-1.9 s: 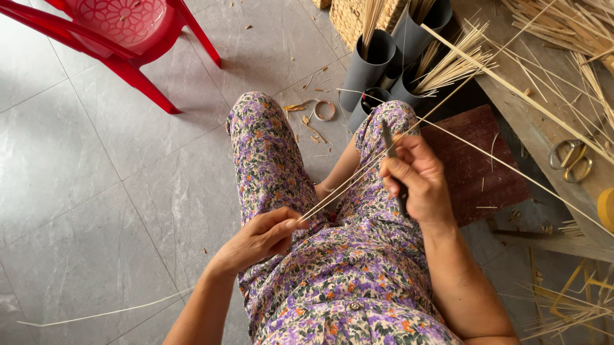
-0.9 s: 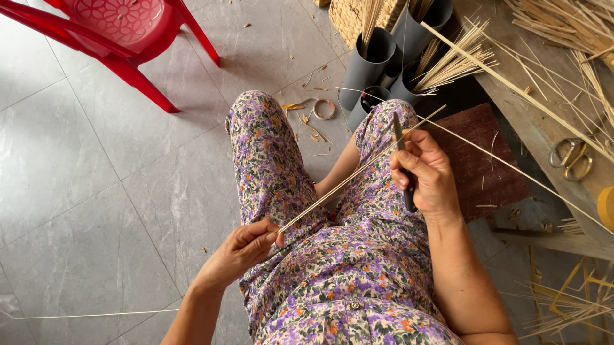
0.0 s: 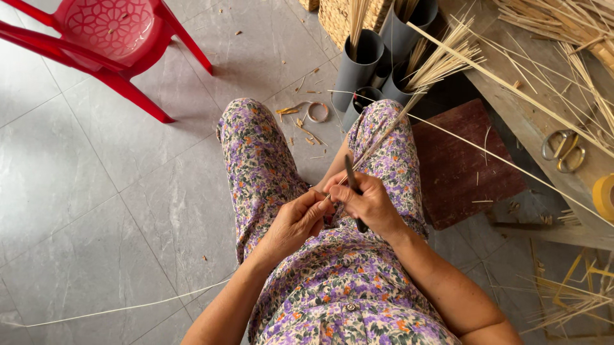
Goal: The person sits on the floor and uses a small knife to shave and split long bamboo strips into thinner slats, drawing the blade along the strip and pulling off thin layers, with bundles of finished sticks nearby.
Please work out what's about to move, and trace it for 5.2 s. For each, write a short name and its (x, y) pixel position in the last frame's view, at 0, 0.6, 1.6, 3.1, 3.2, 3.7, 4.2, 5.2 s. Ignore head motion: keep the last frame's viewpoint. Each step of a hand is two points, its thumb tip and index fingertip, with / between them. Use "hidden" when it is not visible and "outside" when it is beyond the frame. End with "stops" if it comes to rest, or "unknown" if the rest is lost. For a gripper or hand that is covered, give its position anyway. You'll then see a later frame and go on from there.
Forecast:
small black-handled knife: (355, 192) outside hidden outside outside (584, 149) (495, 174) (526, 168)
split bamboo strip strands: (328, 196) (387, 175) (497, 167) outside outside (598, 79) (598, 79) hidden
long thin bamboo strip: (508, 164) (508, 164) (508, 164) (508, 164) (508, 164) (508, 164) (521, 160) (372, 143)
left hand: (325, 202)/(330, 212) (265, 216)/(277, 222) (336, 169)/(342, 172) (337, 111)/(343, 115) (336, 110)/(342, 115) (337, 114)/(341, 118) (334, 123)/(339, 125) (164, 154)/(169, 145)
right hand: (334, 188)/(329, 190) outside outside outside outside (581, 125)/(571, 132) (517, 151)/(515, 149) (542, 139)/(552, 127)

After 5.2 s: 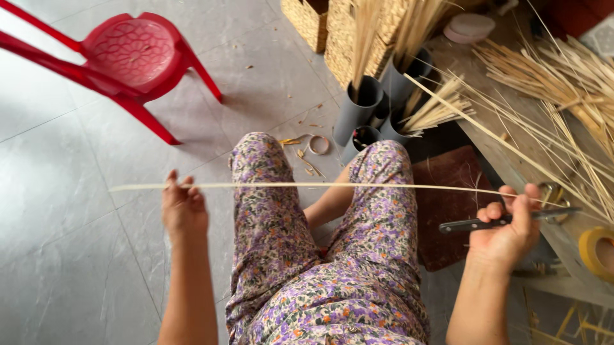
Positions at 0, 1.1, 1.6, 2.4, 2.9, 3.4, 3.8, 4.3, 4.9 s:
small black-handled knife: (508, 219) (344, 211) (351, 252) (341, 243) (373, 215) (350, 246) (347, 246) (378, 275) (363, 275)
long thin bamboo strip: (365, 185) (294, 171) (292, 218) (296, 188) (289, 226) (297, 205) (283, 190) (292, 208) (286, 209)
left hand: (168, 180)/(173, 172) (222, 219)/(221, 206) (329, 248)/(329, 239) (298, 203)/(301, 199) (122, 212)/(127, 212) (317, 221)/(316, 217) (308, 211)/(305, 205) (340, 233)/(336, 225) (339, 237)/(333, 227)
right hand: (522, 194)/(531, 183) (338, 182)/(326, 180) (346, 238)/(338, 199) (318, 236)/(315, 229) (352, 217)/(352, 205) (326, 247)/(321, 249) (336, 252)/(330, 242) (381, 259)/(369, 221) (366, 257)/(348, 219)

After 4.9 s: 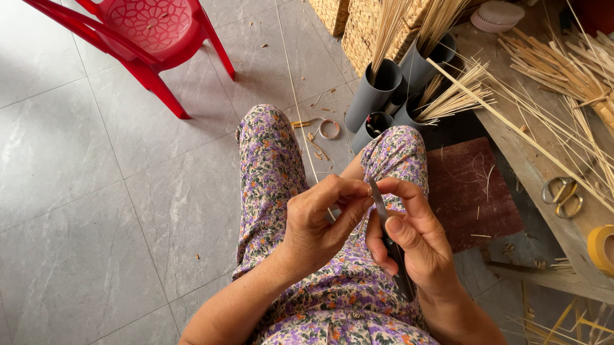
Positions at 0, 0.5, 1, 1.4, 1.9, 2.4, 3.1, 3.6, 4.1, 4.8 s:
small black-handled knife: (390, 238) (390, 239) (388, 239) (387, 240) (387, 238) (386, 238) (389, 238) (377, 247) (365, 241) (352, 180)
long thin bamboo strip: (314, 172) (310, 174) (307, 174) (307, 175) (307, 170) (292, 133) (307, 166) (313, 157) (312, 169) (326, 181)
left hand: (368, 200)/(363, 190) (367, 201)/(365, 190) (365, 202)/(365, 194) (364, 205)/(363, 195) (367, 206)/(361, 196) (360, 199)/(357, 195) (359, 201)/(356, 196) (352, 197)/(348, 180) (329, 198)/(331, 196) (200, 215)/(231, 211)
right hand: (396, 220)/(377, 185) (393, 221)/(375, 187) (391, 224)/(374, 191) (390, 223)/(374, 195) (388, 218)/(372, 192) (385, 216)/(369, 190) (388, 215)/(372, 187) (367, 217)/(357, 190) (350, 210)/(336, 191) (346, 185)/(342, 164)

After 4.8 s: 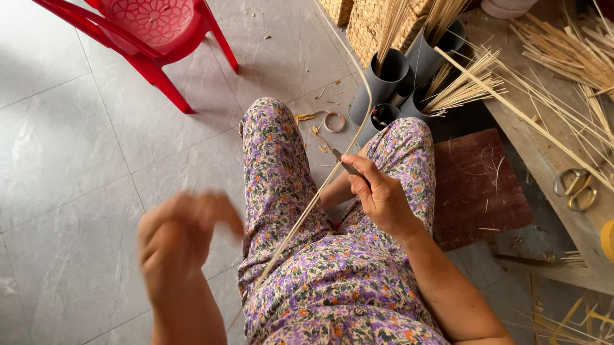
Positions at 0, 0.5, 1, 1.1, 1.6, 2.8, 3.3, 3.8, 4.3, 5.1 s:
small black-handled knife: (357, 173) (353, 201) (374, 181) (364, 190) (327, 199) (362, 206) (385, 200) outside (560, 233) (356, 191)
long thin bamboo strip: (331, 175) (335, 171) (326, 188) (320, 192) (314, 182) (291, 200) (314, 207) (290, 205) (298, 203) (319, 206)
left hand: (203, 211)/(234, 207) (318, 198)/(328, 207) (258, 255)/(265, 266) (246, 264)/(254, 275) (297, 209)/(306, 204) (272, 230)/(284, 233) (291, 232)/(299, 232) (269, 227)/(277, 228) (284, 218)/(291, 215) (275, 260)/(280, 264)
right hand: (351, 179)/(347, 158) (343, 185)/(340, 165) (362, 168)/(358, 146) (349, 179)/(344, 156) (318, 201)/(311, 178) (342, 186)/(333, 182) (371, 173)/(367, 176) outside unknown

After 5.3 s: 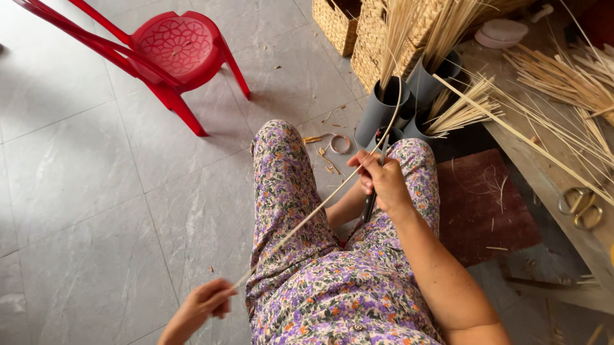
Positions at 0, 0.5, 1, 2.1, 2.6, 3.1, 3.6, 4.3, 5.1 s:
small black-handled knife: (376, 182) (422, 162) (586, 198) (593, 240) outside outside outside (554, 197) (505, 204)
long thin bamboo strip: (321, 204) (371, 174) (479, 173) (507, 207) (574, 176) outside outside outside hidden
long wide bamboo strip: (532, 146) (532, 146) (532, 146) (532, 146) (532, 146) (532, 146) (532, 146) outside (584, 152)
left hand: (230, 289)/(236, 295) (194, 306)/(197, 310) (185, 250)/(188, 249) (361, 193)/(368, 187) (387, 163)/(393, 157) (400, 141)/(404, 138) (371, 147)/(373, 144) (373, 153)/(373, 150) (393, 155)/(393, 135)
right hand: (362, 154)/(353, 166) (418, 131)/(402, 135) outside/(595, 164) (599, 221)/(577, 211) outside outside outside (584, 173)/(573, 170) (520, 179)/(503, 180)

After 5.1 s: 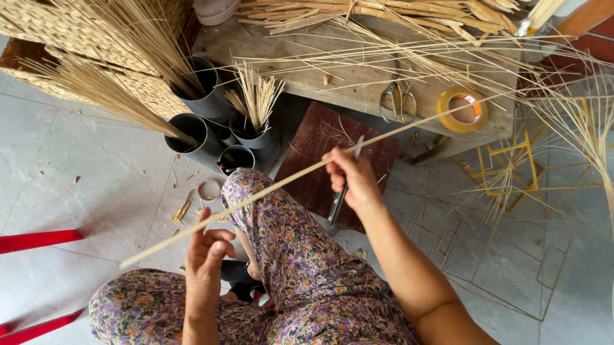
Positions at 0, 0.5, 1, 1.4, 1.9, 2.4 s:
small black-handled knife: (345, 180) (359, 186) (439, 159) (437, 155) stops
long wide bamboo strip: (336, 157) (325, 171) (322, 214) (267, 267) (242, 303) (221, 334)
left hand: (222, 241)/(209, 212) (77, 318)/(97, 317) outside outside outside outside
right hand: (337, 152)/(328, 160) (357, 152)/(348, 157) (467, 121)/(450, 129) (474, 119)/(460, 119) (470, 115)/(460, 117) (468, 123)/(464, 136)

